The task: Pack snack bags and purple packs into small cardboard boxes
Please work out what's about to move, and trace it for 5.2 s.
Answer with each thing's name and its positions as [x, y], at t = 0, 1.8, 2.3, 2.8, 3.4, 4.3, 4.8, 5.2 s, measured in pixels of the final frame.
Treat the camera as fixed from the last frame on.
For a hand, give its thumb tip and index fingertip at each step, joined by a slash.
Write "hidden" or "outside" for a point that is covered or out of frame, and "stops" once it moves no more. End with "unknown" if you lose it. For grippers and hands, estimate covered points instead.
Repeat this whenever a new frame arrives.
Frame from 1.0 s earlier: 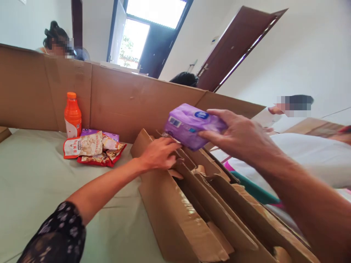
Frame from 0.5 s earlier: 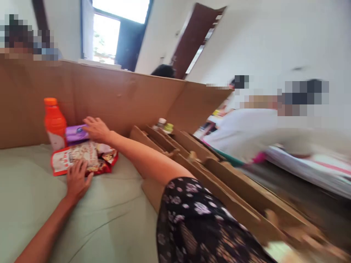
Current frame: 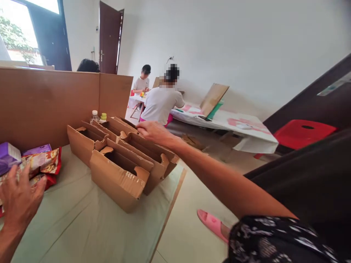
red snack bag: hidden hidden [73, 123] [30, 158] [37, 153] stops
left hand: [45, 175]/[34, 160] [150, 155]/[152, 159] [77, 205]/[84, 183] outside/[39, 247] [133, 195]/[129, 172] [109, 189]/[102, 178] [112, 192]/[105, 181] [108, 188]/[103, 179]

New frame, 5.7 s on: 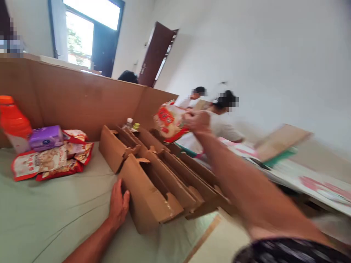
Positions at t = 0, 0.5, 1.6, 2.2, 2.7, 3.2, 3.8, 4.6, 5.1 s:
red and white rice cracker bag: [171, 122] [64, 170] [9, 177] [9, 177] [9, 177] [9, 177] [8, 181] hidden hidden
small cardboard box: [149, 192] [149, 192] [149, 192] outside [11, 257] [45, 244] [54, 245] outside outside
left hand: [128, 191]/[124, 180] [101, 237]/[104, 215] unknown
right hand: [187, 117]/[183, 119] [72, 145]/[75, 150] [167, 224]/[174, 208] outside/[110, 253] [82, 249]/[73, 229] [87, 210]/[85, 206] [16, 173]/[20, 173] [24, 225]/[19, 223] [1, 243]/outside

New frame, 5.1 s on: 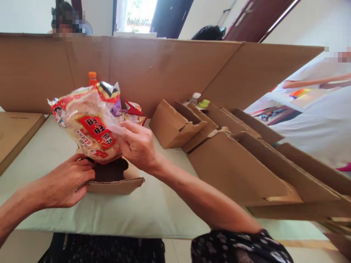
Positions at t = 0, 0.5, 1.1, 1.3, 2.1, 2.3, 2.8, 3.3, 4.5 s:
red and white rice cracker bag: [89, 123] [98, 153] [113, 155] [114, 156] [101, 163] [102, 161] [110, 153] [110, 153] hidden
small cardboard box: [112, 178] [114, 175] [114, 171] [115, 169] [112, 161] [113, 161] [115, 163] [113, 162] [118, 167]
left hand: [86, 184]/[89, 188] [72, 178]/[77, 183] [81, 178]/[85, 183] [81, 178]/[85, 183] [83, 177]/[88, 181] [77, 178]/[82, 166] [86, 173]/[83, 153] [86, 173]/[86, 152] [92, 169]/[98, 153]
right hand: [117, 134]/[108, 135] [122, 153]/[119, 157] [140, 156]/[139, 164] [134, 162]/[135, 167] [118, 170]/[108, 171] [124, 167]/[115, 164] [133, 148]/[124, 149] [129, 178]/[129, 171] [136, 186]/[129, 157]

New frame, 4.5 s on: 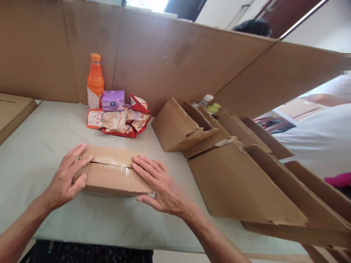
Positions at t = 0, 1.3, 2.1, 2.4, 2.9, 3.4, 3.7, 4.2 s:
red snack bag: [139, 104] [139, 104] [139, 104] [139, 104] [139, 104] [139, 104] [139, 104] [156, 83]
small cardboard box: [114, 172] outside hidden hidden hidden hidden hidden hidden
small cardboard box: [181, 127] [181, 127] [181, 127] [177, 120] [140, 172] [116, 162] [109, 160] [111, 159]
left hand: [84, 173]/[93, 155] outside unknown
right hand: [134, 197]/[129, 162] [14, 115]/[11, 100] [81, 133]/[81, 127] [182, 113]/[193, 102] [206, 203]/[189, 207] [163, 171]/[146, 170] [147, 128]/[145, 124] [164, 86]/[160, 86]

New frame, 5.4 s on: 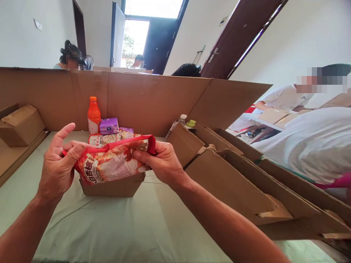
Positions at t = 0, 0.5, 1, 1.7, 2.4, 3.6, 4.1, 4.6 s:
red snack bag: [114, 161] [116, 150] [112, 151] [110, 155] [101, 174] [109, 164] hidden hidden
small cardboard box: [112, 186] [112, 186] [112, 186] [115, 175] [114, 169] [114, 166] [113, 170] [79, 177]
left hand: [85, 145]/[76, 126] [88, 141]/[83, 136] [106, 140]/[100, 133] [101, 184]/[94, 183] [90, 182]/[90, 184] [90, 172]/[91, 159] [91, 183]/[97, 169] [61, 205]/[62, 185]
right hand: [129, 153]/[125, 150] [141, 138]/[133, 136] [124, 158]/[123, 148] [123, 166]/[123, 161] [116, 175]/[116, 179] [129, 163]/[125, 152] [134, 187]/[129, 170] [104, 173]/[100, 165]

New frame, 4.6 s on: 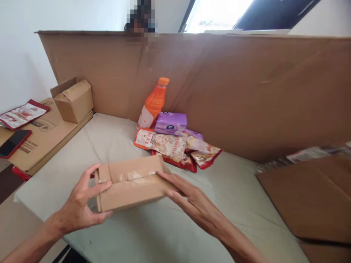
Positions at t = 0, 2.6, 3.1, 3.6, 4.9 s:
small cardboard box: [132, 183] hidden hidden hidden [85, 118]
small cardboard box: hidden [207, 236] [194, 214] hidden [183, 199]
right hand: [164, 188]/[155, 171] outside outside/[212, 252] [280, 167]/[250, 168] [177, 128]/[180, 110]

